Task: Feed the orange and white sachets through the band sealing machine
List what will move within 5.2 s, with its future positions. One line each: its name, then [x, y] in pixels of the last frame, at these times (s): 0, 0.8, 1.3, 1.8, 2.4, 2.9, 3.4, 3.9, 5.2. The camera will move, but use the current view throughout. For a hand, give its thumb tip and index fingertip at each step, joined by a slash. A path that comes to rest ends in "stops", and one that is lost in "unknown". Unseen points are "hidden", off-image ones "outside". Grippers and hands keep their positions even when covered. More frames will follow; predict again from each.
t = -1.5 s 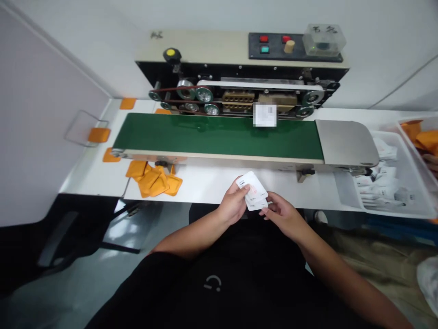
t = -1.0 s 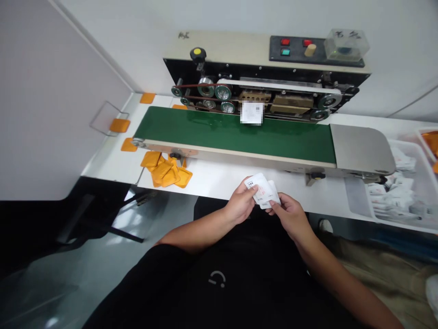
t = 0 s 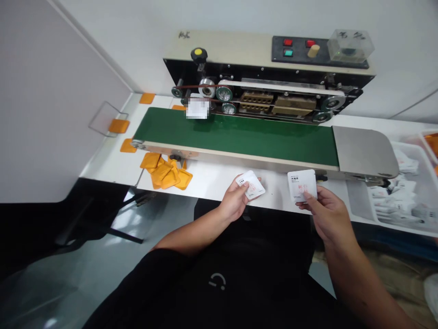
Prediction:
white sachet: [302, 186] [330, 176] [367, 141] [352, 121] [326, 118] [292, 116] stops
white sachet: [251, 186] [249, 185] [251, 184] [251, 184] [249, 183] [255, 186] [266, 196] [276, 196] [377, 105]
left hand: [251, 181]/[249, 177] [249, 182]/[248, 177] [250, 181]/[247, 175] [250, 180]/[248, 175] [248, 180]/[246, 175] [252, 183]/[249, 179] [265, 194]/[263, 191] [263, 192]/[264, 191] [255, 184]/[257, 185]
right hand: [302, 191]/[302, 188] [328, 185]/[332, 180] [359, 151]/[365, 143] [347, 132]/[352, 123] [333, 126]/[339, 121] [301, 192]/[303, 184] [268, 207]/[265, 208] [278, 200]/[276, 204] [346, 123]/[350, 128]

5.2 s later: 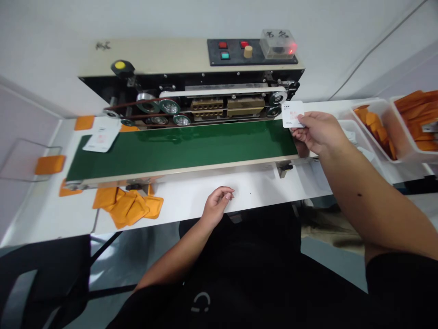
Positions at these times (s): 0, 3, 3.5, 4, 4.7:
white sachet: [293, 114] [156, 137] [156, 137] hidden hidden
left hand: [230, 193]/[233, 193] [241, 198]/[241, 197] [241, 198]/[241, 197] [242, 198]/[242, 197] [258, 200]/[256, 198]
right hand: [294, 116]/[297, 120] [325, 164]/[335, 155] [325, 163]/[334, 151] unknown

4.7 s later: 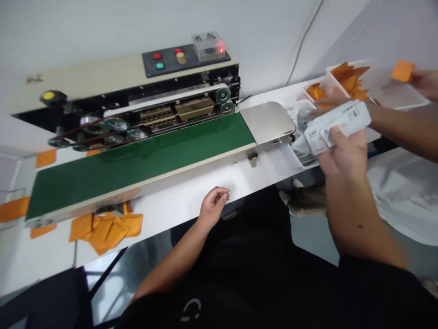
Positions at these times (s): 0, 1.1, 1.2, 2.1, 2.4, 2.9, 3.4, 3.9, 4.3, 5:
bunch of white sachets: [337, 126] [220, 190] [219, 189] [203, 189] [203, 189] [204, 188] [204, 188] [206, 189] [214, 192] [219, 195]
white sachet: hidden [231, 189] [231, 189] [237, 167] [243, 125] [235, 108] [225, 110] [51, 170] stops
left hand: [227, 194]/[229, 193] [216, 196]/[214, 186] [213, 194]/[212, 187] [201, 192]/[198, 190] [201, 192]/[198, 190] [202, 191]/[199, 187] [202, 191]/[199, 189] [203, 193]/[200, 189] [211, 194]/[209, 190] [217, 198]/[216, 190]
right hand: [323, 132]/[342, 104] [227, 194]/[234, 181] [227, 194]/[234, 182] [232, 175]/[237, 171] [251, 132]/[256, 125] [245, 114]/[249, 110] [235, 116]/[236, 110] [233, 141]/[238, 133] [223, 199]/[225, 193] [218, 189]/[223, 187]

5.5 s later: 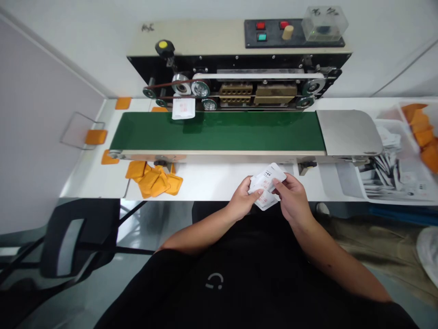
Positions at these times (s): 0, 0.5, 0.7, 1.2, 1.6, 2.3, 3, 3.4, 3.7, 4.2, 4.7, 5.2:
bunch of white sachets: [266, 187] [267, 189] [266, 191] [266, 192] [264, 190] [257, 182] [255, 182] [255, 182] [257, 182] [268, 189] [268, 193] [264, 197]
white sachet: hidden hidden hidden [280, 176] [298, 172] [346, 119] [323, 101] [298, 105] stops
left hand: [265, 190]/[261, 182] [266, 191]/[263, 185] [266, 193]/[263, 187] [266, 193]/[263, 187] [264, 192]/[260, 188] [255, 185]/[252, 181] [253, 184]/[251, 180] [253, 184]/[251, 181] [255, 185]/[252, 181] [266, 191]/[263, 185] stops
right hand: [272, 178]/[273, 178] [281, 175]/[278, 178] [279, 178]/[277, 179] [284, 171]/[279, 174] [309, 164]/[304, 168] [344, 123]/[346, 128] [322, 104]/[327, 106] [325, 108]/[323, 111] [325, 145]/[324, 146] [274, 183]/[272, 183] [280, 180]/[279, 183] [276, 181]/[277, 179]

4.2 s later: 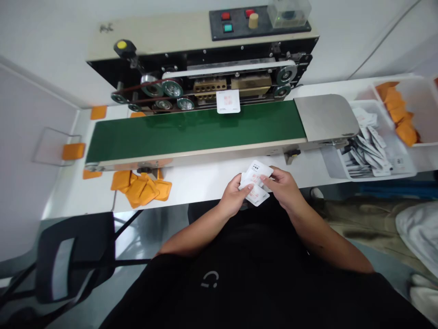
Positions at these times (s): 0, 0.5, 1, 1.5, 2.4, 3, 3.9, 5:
bunch of white sachets: [255, 183] [256, 187] [253, 191] [247, 189] [243, 185] [245, 188] [255, 189] [258, 192]
white sachet: hidden [265, 179] [265, 173] [308, 110] [293, 87] [256, 97] stops
white sachet: hidden hidden hidden hidden hidden hidden [257, 182] [269, 171]
left hand: [253, 185]/[251, 180] [254, 187]/[252, 181] [253, 186]/[251, 181] [248, 185]/[246, 182] [243, 181]/[242, 179] [246, 182]/[245, 180] [253, 186]/[251, 181] [258, 192]/[259, 190]
right hand: [260, 176]/[259, 176] [265, 172]/[265, 176] [260, 174]/[262, 172] [300, 121]/[304, 120] [296, 97]/[303, 96] [288, 155]/[289, 153] [261, 178]/[264, 181] [269, 177]/[267, 172]

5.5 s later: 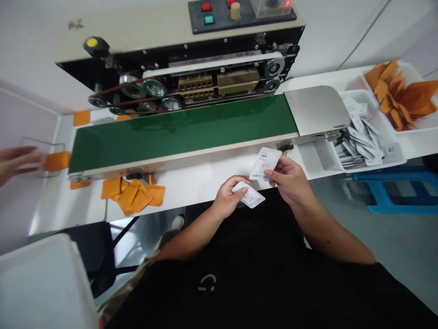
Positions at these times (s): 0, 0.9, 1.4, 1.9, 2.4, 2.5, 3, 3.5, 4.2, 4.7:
bunch of white sachets: [249, 194] [242, 187] [243, 186] [243, 186] [241, 186] [242, 185] [246, 188] [250, 197] stops
white sachet: [265, 164] [300, 96] [297, 82] [286, 80] [260, 85] stops
left hand: [248, 188]/[247, 184] [242, 181]/[242, 179] [242, 180]/[241, 179] [241, 180]/[242, 179] [241, 180]/[241, 178] [241, 180]/[241, 178] [246, 182]/[245, 180] [252, 192]/[251, 187] [253, 194]/[252, 189] [256, 193]/[255, 188]
right hand: [263, 171]/[267, 157] [299, 111]/[302, 113] [300, 94]/[301, 95] [293, 91]/[294, 91] [284, 87]/[285, 88] [286, 90]/[288, 91] [273, 173]/[271, 171] [272, 186]/[269, 183] [273, 187]/[270, 184] [260, 198]/[260, 200]

